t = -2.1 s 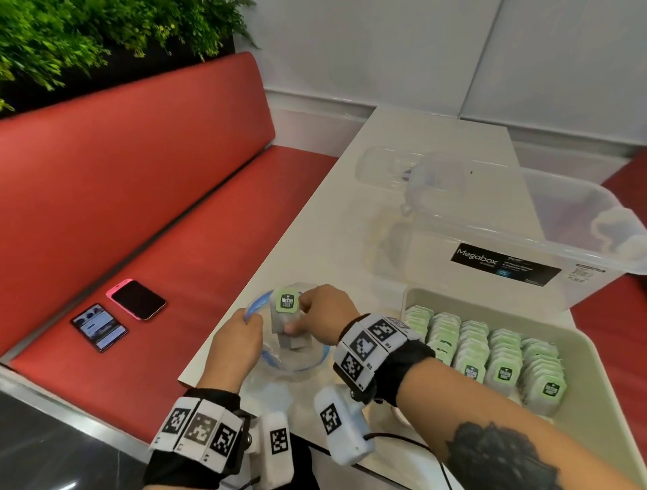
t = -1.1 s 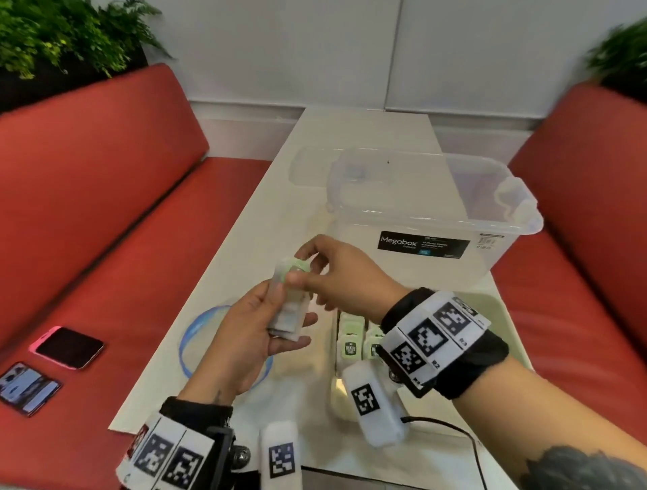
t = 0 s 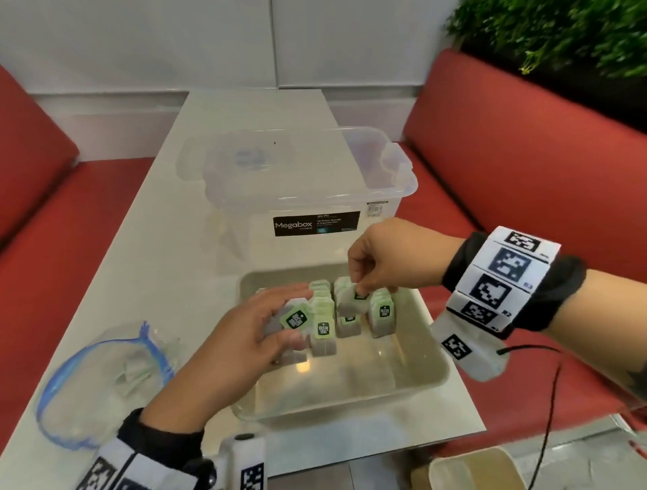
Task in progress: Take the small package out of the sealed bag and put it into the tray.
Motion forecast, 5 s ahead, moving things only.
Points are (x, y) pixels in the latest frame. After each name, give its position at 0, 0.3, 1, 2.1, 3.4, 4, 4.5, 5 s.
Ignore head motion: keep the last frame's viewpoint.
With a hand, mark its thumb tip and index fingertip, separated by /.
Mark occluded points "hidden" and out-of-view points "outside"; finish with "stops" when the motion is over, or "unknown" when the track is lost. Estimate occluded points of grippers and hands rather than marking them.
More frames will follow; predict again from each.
green-tagged tea bag: (352, 297) (388, 317) (384, 324) stops
green-tagged tea bag: (293, 323) (290, 330) (283, 324) (310, 281) (350, 326) stops
green-tagged tea bag: hidden hidden hidden (285, 332) (286, 334) (281, 329) (291, 321) (306, 305)
left hand: (310, 333)/(321, 291) (305, 336)/(309, 298) (296, 335)/(296, 296) (306, 352)/(295, 300) (292, 338)/(307, 311) (282, 328)/(293, 308) (292, 308)/(303, 293) (319, 309)/(322, 313)
right hand: (356, 290)/(357, 285) (390, 309)/(388, 306) (386, 307)/(385, 305) (317, 271)/(319, 264) (350, 311)/(346, 310) (350, 319)/(350, 304) (294, 307)/(280, 300) (305, 300)/(304, 293)

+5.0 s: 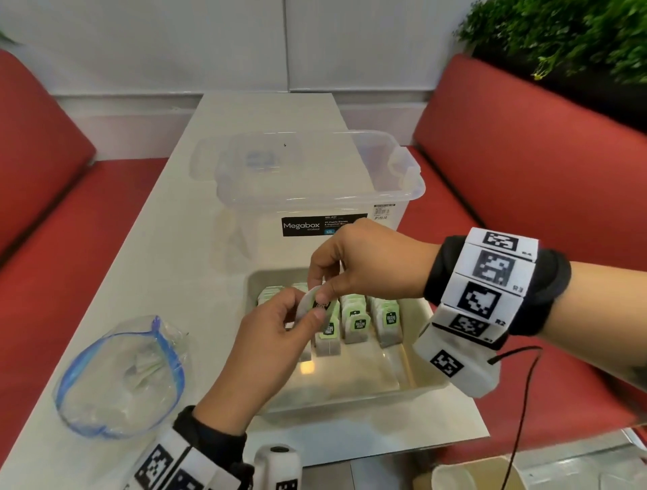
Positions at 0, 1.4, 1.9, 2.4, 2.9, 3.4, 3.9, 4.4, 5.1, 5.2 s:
clear zip bag with blue seal: (121, 379) (121, 379) (121, 379) (121, 379) (121, 379) (128, 378) (118, 400) (123, 396) (134, 426) (131, 417)
green-tagged tea bag: (311, 303) (357, 336) stops
green-tagged tea bag: hidden hidden hidden hidden hidden hidden hidden hidden (136, 409) (137, 392)
left hand: (324, 307)/(326, 311) (278, 343)/(287, 331) (280, 344)/(288, 331) (269, 340)/(278, 330) (88, 403)/(107, 381) (94, 453)/(92, 373) outside/(86, 389) (80, 486)/(110, 365) (95, 451)/(114, 344) (92, 441)/(106, 342)
right hand: (310, 298)/(310, 292) (362, 321)/(362, 316) (356, 324)/(368, 317) (353, 320)/(369, 310) (313, 314)/(335, 310) (121, 432)/(97, 419) (126, 419)/(133, 401) (151, 404)/(149, 395) (151, 394)/(141, 389) (149, 382)/(137, 383)

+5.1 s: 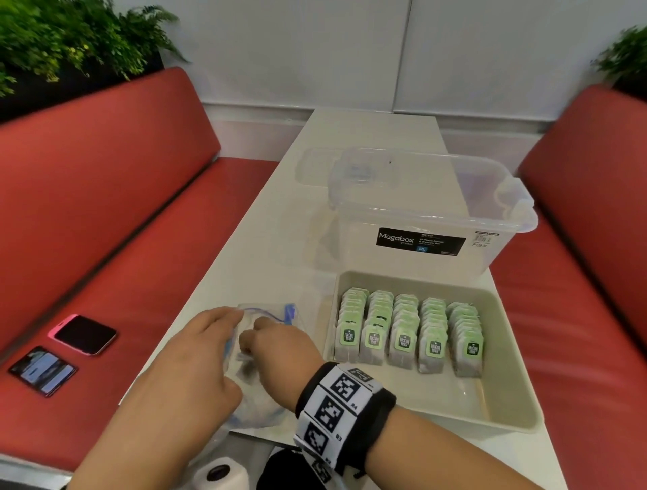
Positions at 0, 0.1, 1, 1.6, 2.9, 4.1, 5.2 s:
clear zip bag with blue seal: (258, 364) (252, 358) (276, 329) stops
green-tagged tea bag: hidden hidden hidden hidden (433, 300) (474, 359) (471, 364)
green-tagged tea bag: hidden hidden hidden hidden (411, 341) (399, 348) (401, 338)
green-tagged tea bag: (244, 357) (248, 343) (307, 296) (327, 297) hidden hidden hidden
left hand: (222, 375)/(246, 299) (217, 369)/(237, 297) (287, 312)/(298, 278) (322, 288)/(335, 276) (407, 330)/(434, 327) (390, 345)/(416, 321) (395, 332)/(413, 294)
right hand: (257, 349)/(249, 343) (258, 338)/(249, 336) (310, 282)/(306, 280) (336, 295)/(327, 289) (435, 295)/(441, 288) (473, 348)/(467, 343) (400, 332)/(396, 313)

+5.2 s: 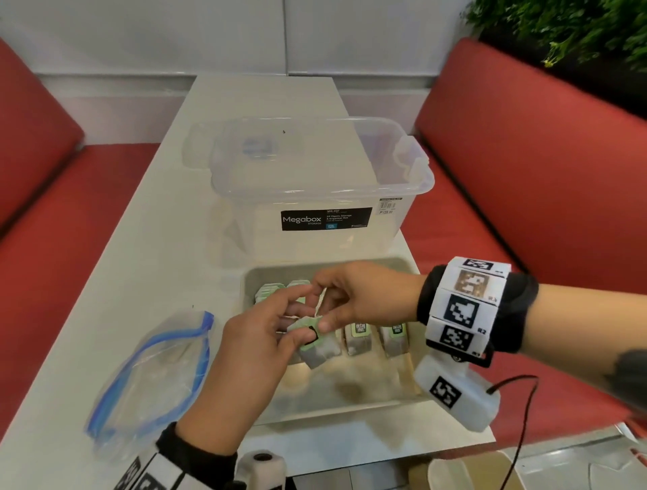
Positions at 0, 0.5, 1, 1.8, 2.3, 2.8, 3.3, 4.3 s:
green-tagged tea bag: (315, 341) (322, 300) (325, 302) (328, 343) (319, 344) (319, 341) (325, 343) (325, 343)
green-tagged tea bag: hidden (302, 342) (329, 341) (285, 367) (284, 366) (283, 360) (266, 350) (290, 310)
left hand: (311, 333)/(319, 290) (294, 331)/(313, 329) (325, 336)/(336, 338) (292, 361)/(300, 357) (292, 362)/(299, 354) (290, 358)/(298, 339) (280, 340)/(275, 275) (295, 308)/(298, 310)
right hand: (316, 331)/(308, 311) (335, 292)/(335, 287) (328, 296)/(331, 288) (330, 325)/(324, 320) (335, 355)/(323, 368) (341, 348)/(335, 354) (292, 349)/(289, 326) (292, 309)/(301, 301)

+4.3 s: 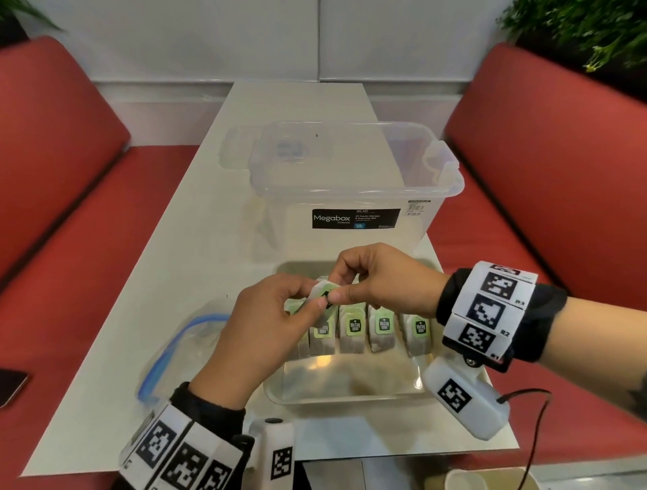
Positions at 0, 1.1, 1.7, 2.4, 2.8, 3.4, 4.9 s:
clear zip bag with blue seal: (180, 354) (180, 354) (180, 354) (180, 354) (168, 371) (108, 429) (155, 381)
green-tagged tea bag: (322, 298) (320, 339) (317, 338) (316, 334) (316, 336) stops
green-tagged tea bag: hidden hidden hidden hidden (184, 336) hidden (185, 361)
left hand: (326, 297)/(329, 300) (287, 350)/(294, 338) (281, 350)/(296, 336) (203, 349)/(202, 314) (141, 338)/(163, 326) (103, 370)/(135, 352) (111, 331)/(149, 309)
right hand: (323, 299)/(332, 291) (318, 326)/(315, 313) (325, 347)/(311, 354) (324, 345)/(311, 349) (206, 347)/(187, 351) (171, 368)/(184, 377) (196, 352)/(155, 339)

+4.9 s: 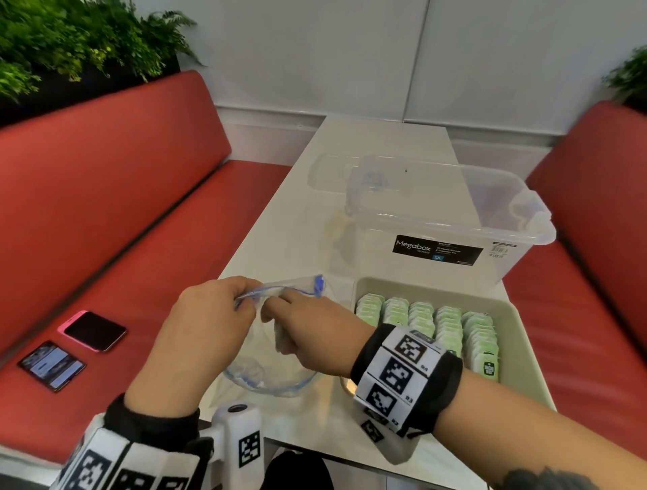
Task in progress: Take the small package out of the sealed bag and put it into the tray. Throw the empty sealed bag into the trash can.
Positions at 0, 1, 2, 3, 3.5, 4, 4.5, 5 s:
clear zip bag with blue seal: (271, 343) (308, 324) (308, 324) (308, 324) (308, 324) (276, 292) (404, 221) (469, 273)
green-tagged tea bag: (284, 337) (340, 268) (373, 350) (362, 352) (362, 347) stops
left hand: (242, 298)/(269, 288) (325, 275)/(329, 265) (370, 374)/(364, 358) (376, 401)/(374, 395) (365, 367)/(357, 336) (255, 258)/(267, 253) (359, 205)/(394, 224) (436, 272)/(445, 254)
right hand: (295, 332)/(265, 313) (341, 257)/(344, 249) (369, 342)/(367, 333) (388, 363)/(363, 375) (392, 362)/(359, 370) (384, 329)/(367, 322) (368, 310)/(348, 248) (484, 250)/(487, 240)

